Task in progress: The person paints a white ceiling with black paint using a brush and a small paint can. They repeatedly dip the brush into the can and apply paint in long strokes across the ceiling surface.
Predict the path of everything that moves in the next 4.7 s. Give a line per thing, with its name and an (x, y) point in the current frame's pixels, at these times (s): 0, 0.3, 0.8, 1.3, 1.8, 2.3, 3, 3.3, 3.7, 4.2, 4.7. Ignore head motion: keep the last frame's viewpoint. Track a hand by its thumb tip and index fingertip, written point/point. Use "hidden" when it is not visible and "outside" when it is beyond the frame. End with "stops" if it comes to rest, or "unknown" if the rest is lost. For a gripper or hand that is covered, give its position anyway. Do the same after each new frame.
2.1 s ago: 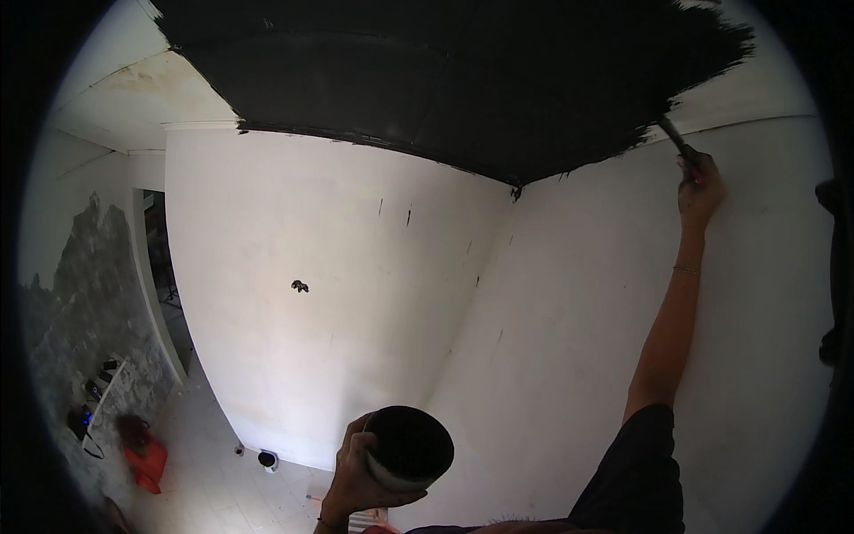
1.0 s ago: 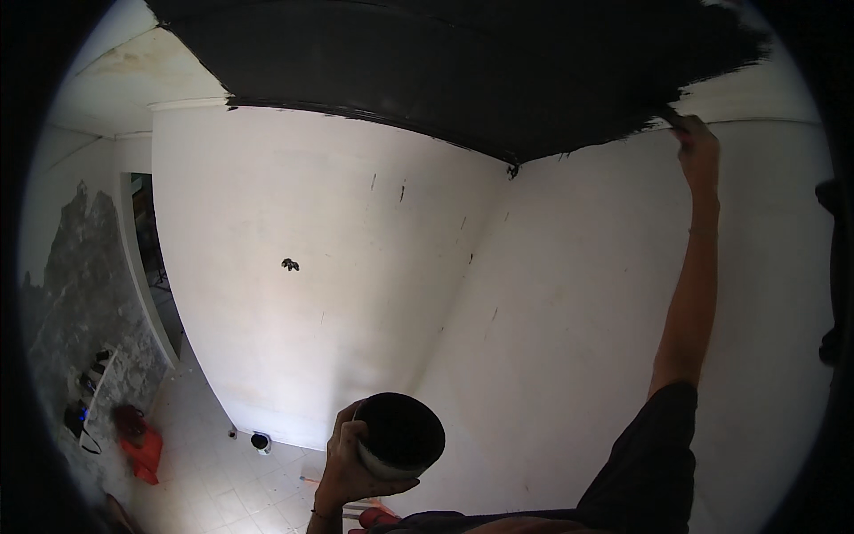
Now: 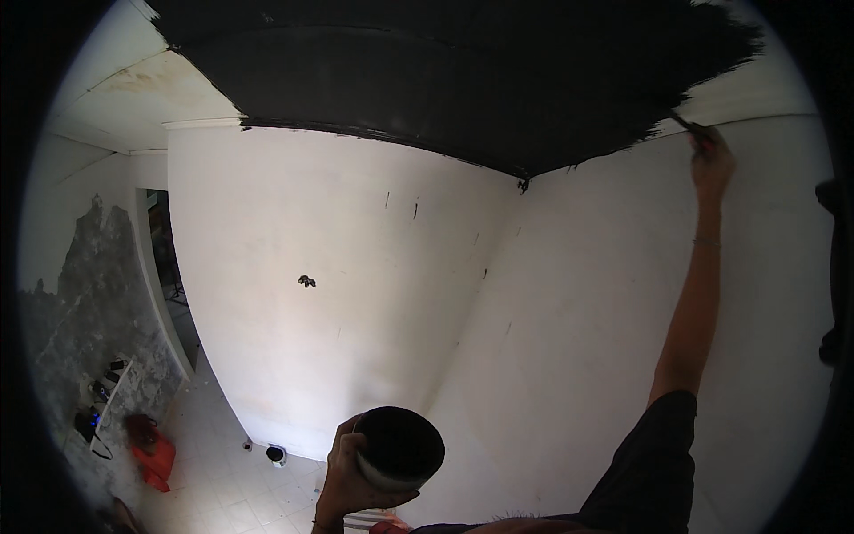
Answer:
small paint can: (398, 450) (395, 450) (418, 451) (406, 451) (403, 438) (428, 462) (434, 459) (424, 456) (423, 460) (418, 465) (418, 465)
paintbrush with red-tipped handle: (685, 124) (755, 129) (657, 135) (690, 130) (502, 393) (453, 449) (484, 438) (489, 434) (495, 432) (484, 448) (479, 445)
left hand: (418, 490)/(369, 436) (412, 490)/(366, 436) (433, 493)/(391, 437) (422, 493)/(378, 440) (428, 467)/(380, 433) (448, 490)/(419, 464) (456, 482)/(422, 460) (450, 480)/(410, 458) (449, 486)/(409, 465) (446, 491)/(402, 473) (447, 493)/(403, 470)
right hand: (690, 130)/(696, 127) (755, 149)/(762, 151) (652, 134)/(659, 127) (688, 130)/(697, 130) (540, 391)/(542, 381) (445, 447)/(454, 436) (497, 424)/(501, 420) (510, 424)/(517, 413) (527, 426)/(537, 411) (508, 439)/(517, 427) (502, 439)/(509, 429)

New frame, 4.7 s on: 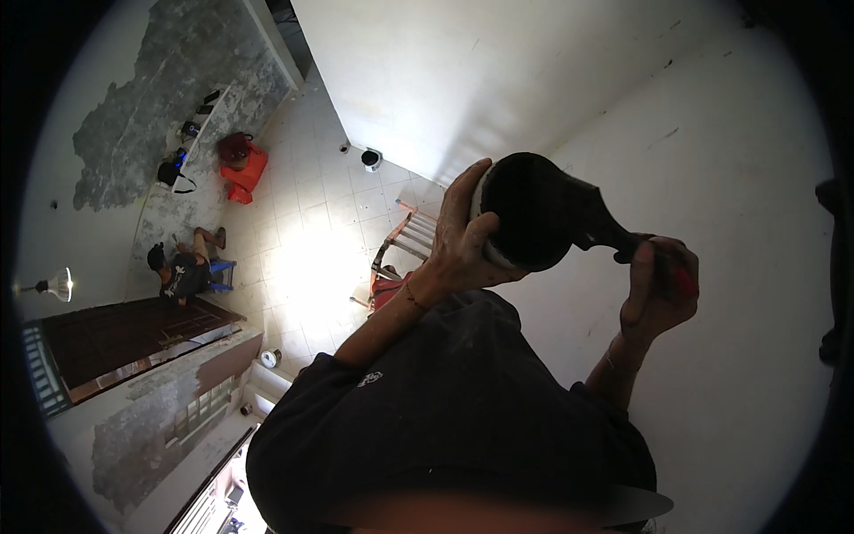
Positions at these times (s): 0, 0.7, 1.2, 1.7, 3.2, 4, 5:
paintbrush with red-tipped handle: (608, 231) (593, 238) (596, 230) (588, 233) (595, 233) (604, 244) (623, 234)
left hand: (534, 262)/(507, 210) (531, 263)/(510, 210) (526, 263)/(505, 219) (522, 256)/(499, 194) (525, 270)/(522, 190) (523, 270)/(522, 181) (523, 271)/(522, 176)
right hand: (638, 243)/(650, 237) (620, 231)/(632, 229) (624, 220)/(627, 225) (592, 225)/(602, 233) (596, 230)/(601, 236) (630, 234)/(635, 244) (668, 243)/(662, 247)

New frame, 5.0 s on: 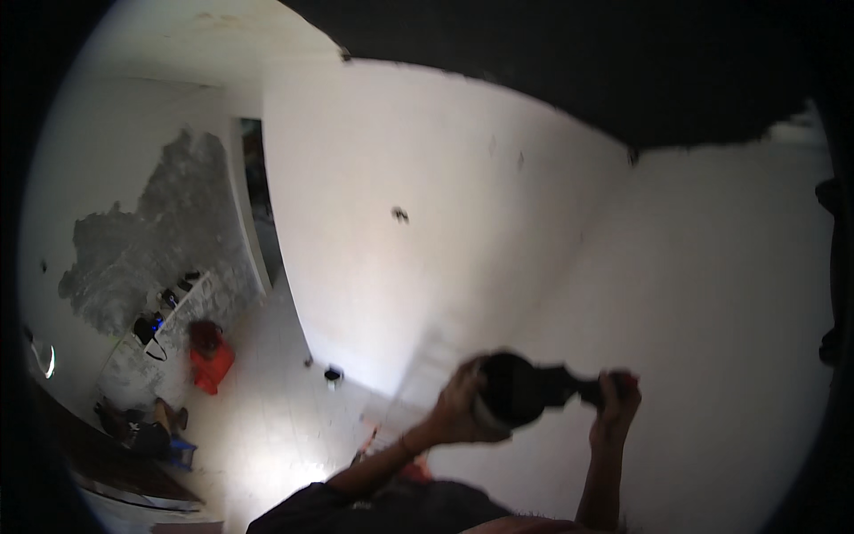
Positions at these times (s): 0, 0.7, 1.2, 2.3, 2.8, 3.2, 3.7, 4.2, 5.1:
small paint can: (507, 391) (515, 380) (512, 382) (511, 392) (498, 392) (501, 398) (492, 393) (475, 394) (477, 393)
paintbrush with red-tipped handle: (571, 386) (584, 387) (764, 288) hidden (800, 149) (762, 158) hidden (768, 156) hidden
left hand: (506, 437)/(493, 371) (512, 422)/(497, 361) (508, 427)/(492, 365) (506, 435)/(495, 370) (497, 435)/(481, 373) (496, 442)/(485, 377) (490, 437)/(473, 374) (477, 435)/(456, 369) (477, 437)/(459, 373)
right hand: (604, 375)/(602, 380) (595, 396)/(609, 389) (770, 325)/(775, 320) unknown

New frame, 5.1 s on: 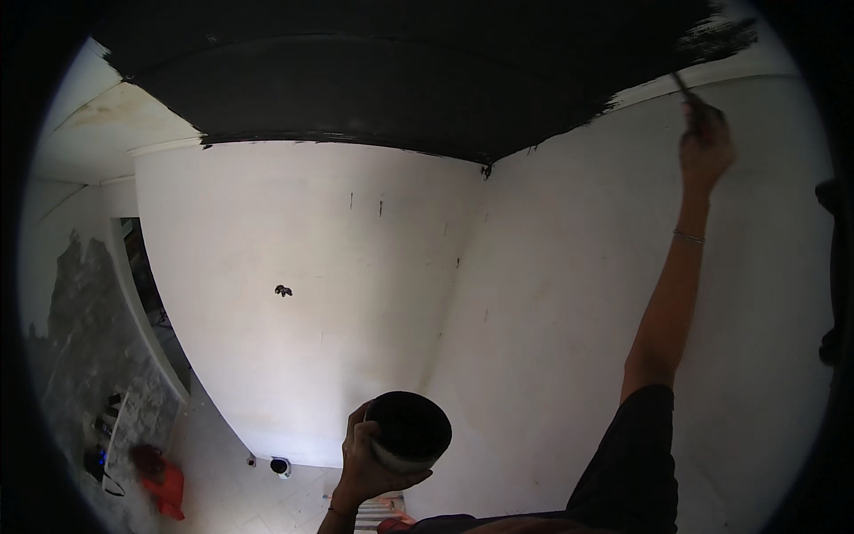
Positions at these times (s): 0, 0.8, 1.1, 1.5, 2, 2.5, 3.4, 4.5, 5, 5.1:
small paint can: (407, 431) (406, 427) (404, 422) (408, 425) (408, 425) (414, 432) (404, 430) (400, 431) (430, 428) (431, 427)
paintbrush with red-tipped handle: (687, 95) (744, 65) (699, 81) (760, 63) (728, 65) (639, 108) (755, 78) (781, 84) (676, 83) (683, 91)
left hand: (428, 470)/(380, 419) (426, 469)/(376, 410) (425, 463)/(374, 406) (427, 466)/(378, 418) (428, 465)/(381, 404) (430, 470)/(384, 418) (422, 469)/(376, 408) (418, 470)/(370, 409) (442, 464)/(402, 405) (445, 465)/(401, 408)
right hand: (689, 103)/(693, 98) (754, 86)/(763, 86) (704, 86)/(710, 79) (766, 74)/(776, 73) (704, 69)/(719, 74) (637, 124)/(643, 121) (746, 86)/(754, 102) (790, 114)/(795, 118) (668, 95)/(682, 80) (682, 110)/(692, 95)

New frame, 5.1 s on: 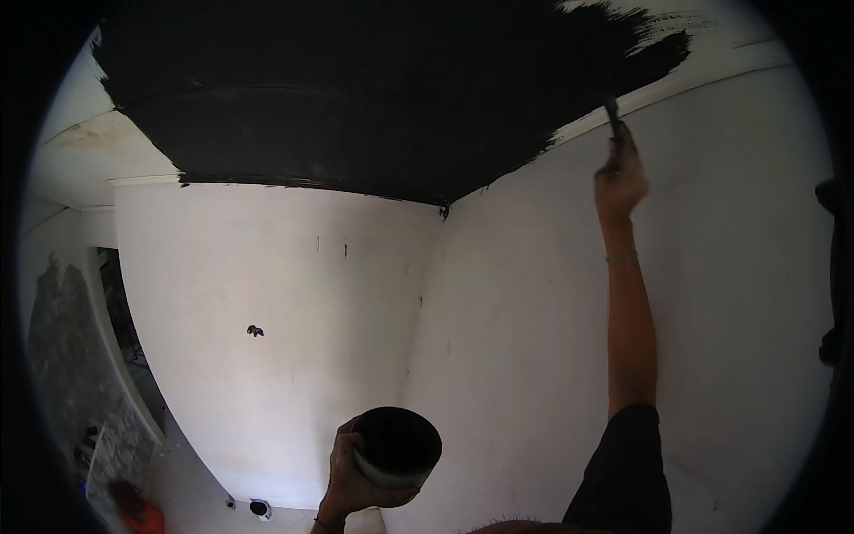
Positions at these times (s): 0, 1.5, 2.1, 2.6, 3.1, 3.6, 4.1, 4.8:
small paint can: (396, 447) (396, 449) (397, 454) (379, 460) (421, 442) (424, 438) (456, 456) (445, 449)
paintbrush with red-tipped handle: (612, 116) (776, 76) (557, 147) (518, 320) (491, 414) (459, 422) (476, 437) (486, 425)
left hand: (413, 483)/(366, 430) (409, 480)/(371, 425) (414, 492)/(366, 441) (405, 493)/(352, 451) (449, 464)/(404, 440) (443, 468)/(405, 433) (460, 478)/(432, 447) (462, 475)/(433, 446)
right hand: (613, 135)/(622, 118) (780, 101)/(791, 103) (548, 170)/(558, 154) (545, 339)/(556, 336) (523, 397)/(532, 392) (459, 421)/(465, 407) (466, 435)/(475, 425) (501, 405)/(505, 401)

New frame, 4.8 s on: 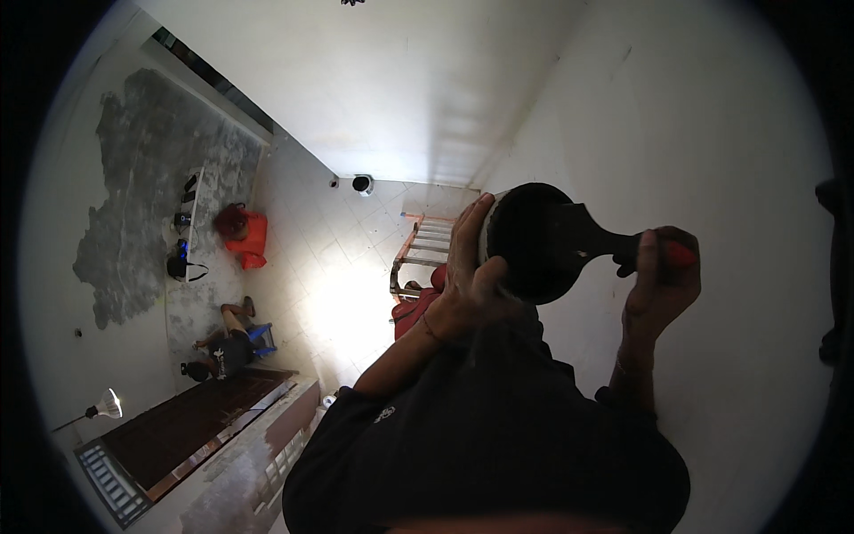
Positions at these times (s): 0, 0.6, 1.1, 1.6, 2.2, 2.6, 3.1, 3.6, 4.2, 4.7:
small paint can: (532, 243) (515, 224) (519, 226) (524, 233) (530, 237) (531, 237) (531, 236) (544, 221) (545, 235) (543, 228)
paintbrush with red-tipped handle: (606, 242) (607, 228) (597, 246) (598, 251) (608, 251) (610, 250) (610, 231) (618, 236) (613, 260) (616, 245)
left hand: (539, 278)/(509, 248) (535, 266)/(491, 231) (531, 273)/(493, 240) (533, 277)/(501, 241) (536, 281)/(507, 244) (539, 277)/(510, 248) (546, 285)/(528, 222) (547, 268)/(517, 208) (547, 284)/(522, 225) (548, 280)/(516, 215)
right hand: (642, 232)/(652, 227) (645, 226)/(661, 222) (620, 241)/(643, 239) (630, 237)/(654, 239) (635, 235)/(658, 237) (631, 237)/(654, 239) (661, 222)/(653, 221) (642, 234)/(648, 236) (619, 244)/(624, 249) (652, 230)/(650, 233)

